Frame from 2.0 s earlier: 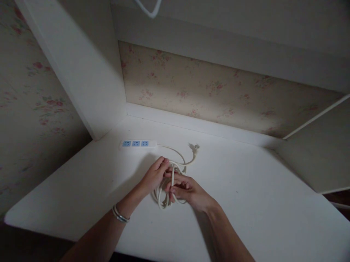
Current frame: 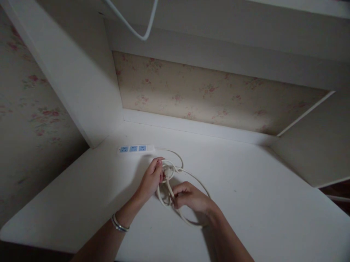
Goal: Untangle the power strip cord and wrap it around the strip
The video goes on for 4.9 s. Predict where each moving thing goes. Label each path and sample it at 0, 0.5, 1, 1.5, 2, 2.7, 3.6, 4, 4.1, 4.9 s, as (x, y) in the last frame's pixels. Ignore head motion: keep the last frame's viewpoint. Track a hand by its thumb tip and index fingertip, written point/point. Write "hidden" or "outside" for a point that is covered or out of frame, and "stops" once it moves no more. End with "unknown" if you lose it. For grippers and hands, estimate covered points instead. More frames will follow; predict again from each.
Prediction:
white power strip with cord: (167, 178) (167, 174) (168, 169) (167, 163) (163, 160) (164, 161) (165, 161) (164, 164) (165, 165) (170, 168)
left hand: (162, 160)/(165, 162) (161, 159)/(164, 170) (166, 169)/(165, 169) (161, 175)/(162, 160) (159, 175)/(159, 157) (159, 167)/(158, 156) (170, 172)/(169, 184) (175, 194)/(182, 195) (174, 194)/(184, 191) (150, 162)/(147, 183)
right hand: (175, 207)/(174, 207) (220, 163)/(219, 163) (221, 157)/(217, 161) (208, 158)/(202, 157) (189, 191)/(182, 174) (207, 159)/(208, 162) (175, 176)/(174, 161) (174, 180)/(172, 162) (175, 180)/(174, 161) (187, 162)/(180, 166)

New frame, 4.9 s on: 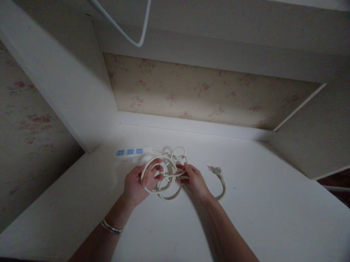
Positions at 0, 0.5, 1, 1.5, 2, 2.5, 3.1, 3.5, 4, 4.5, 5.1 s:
white power strip with cord: (167, 169) (169, 169) (173, 168) (172, 166) (171, 169) (175, 167) (177, 169) (178, 169) (178, 170) (176, 170) (175, 169)
left hand: (145, 164)/(142, 186) (144, 169)/(136, 187) (149, 162)/(146, 155) (158, 171)/(166, 161) (160, 167)/(160, 171) unknown
right hand: (184, 162)/(177, 167) (183, 166)/(180, 174) (189, 163)/(185, 163) (186, 167)/(181, 170) (187, 164)/(184, 169) (194, 164)/(193, 160) (191, 171)/(189, 168) (189, 170)/(188, 172) (193, 163)/(190, 163) (192, 162)/(189, 159) (191, 164)/(184, 164)

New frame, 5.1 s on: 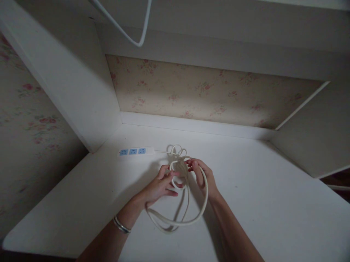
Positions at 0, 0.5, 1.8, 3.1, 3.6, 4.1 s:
white power strip with cord: (178, 167) (176, 168) (162, 154) (162, 152) (163, 156) (158, 162)
left hand: (175, 171)/(175, 171) (175, 171)/(173, 173) (158, 160)/(155, 153) (157, 162)/(157, 154) (125, 161)/(128, 156) (112, 170)/(114, 165)
right hand: (193, 163)/(187, 163) (213, 161)/(205, 150) (201, 157)/(202, 157) (235, 157)/(235, 153) (319, 160)/(323, 159) (273, 145)/(273, 147)

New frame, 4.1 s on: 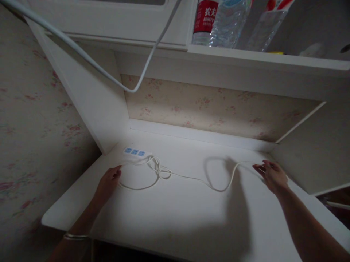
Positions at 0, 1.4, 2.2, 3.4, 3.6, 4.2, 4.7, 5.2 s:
white power strip with cord: (157, 167) (155, 168) (155, 170) (157, 174) (159, 172) (158, 171) (158, 177) (163, 176)
left hand: (120, 172)/(122, 167) (160, 178)/(159, 178) (155, 178)/(158, 179) (159, 180)/(162, 180) (156, 178)/(158, 183) (137, 168)/(140, 171) (153, 182)/(151, 191) (162, 179)/(163, 186)
right hand: (262, 160)/(263, 162) (230, 188)/(231, 180) (207, 164)/(205, 166) (166, 177)/(164, 173) (170, 174)/(168, 171) (188, 174)/(187, 175) (183, 181)/(181, 182) (184, 183)/(181, 184)

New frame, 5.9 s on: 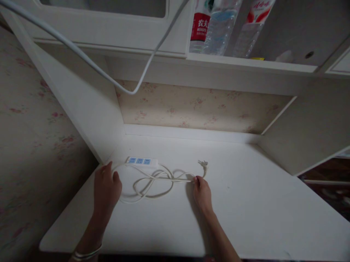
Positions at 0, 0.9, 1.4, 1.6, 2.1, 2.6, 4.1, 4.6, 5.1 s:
white power strip with cord: (156, 176) (167, 174) (167, 176) (167, 175) (171, 178) (170, 184) (182, 173) (178, 155) (179, 165)
left hand: (116, 171)/(114, 163) (159, 177)/(160, 179) (150, 182)/(152, 183) (158, 177)/(160, 179) (177, 138)/(177, 143) (206, 140)/(206, 138) (171, 171)/(171, 171) (151, 157)/(151, 158) (158, 165)/(162, 157)
right hand: (196, 179)/(193, 179) (200, 176)/(198, 177) (199, 170)/(197, 172) (195, 165)/(193, 167) (211, 182)/(211, 181) (165, 188)/(160, 184) (253, 164)/(249, 167) unknown

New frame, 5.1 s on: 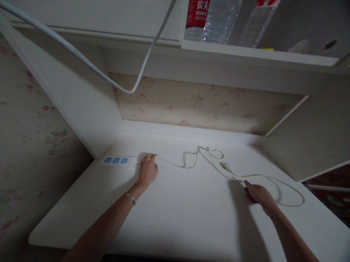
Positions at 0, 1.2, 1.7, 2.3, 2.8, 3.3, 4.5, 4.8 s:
white power strip with cord: (175, 164) (171, 149) (171, 155) (162, 173) (124, 165) (127, 184) (158, 223) (158, 212)
left hand: (153, 163)/(157, 155) (162, 149)/(166, 153) unknown
right hand: (243, 181)/(245, 192) (272, 176)/(266, 182) (262, 172)/(256, 175) (244, 178)/(247, 173) (146, 209)/(141, 210) (151, 180)/(148, 169) (150, 195)/(148, 197) (153, 208)/(151, 201)

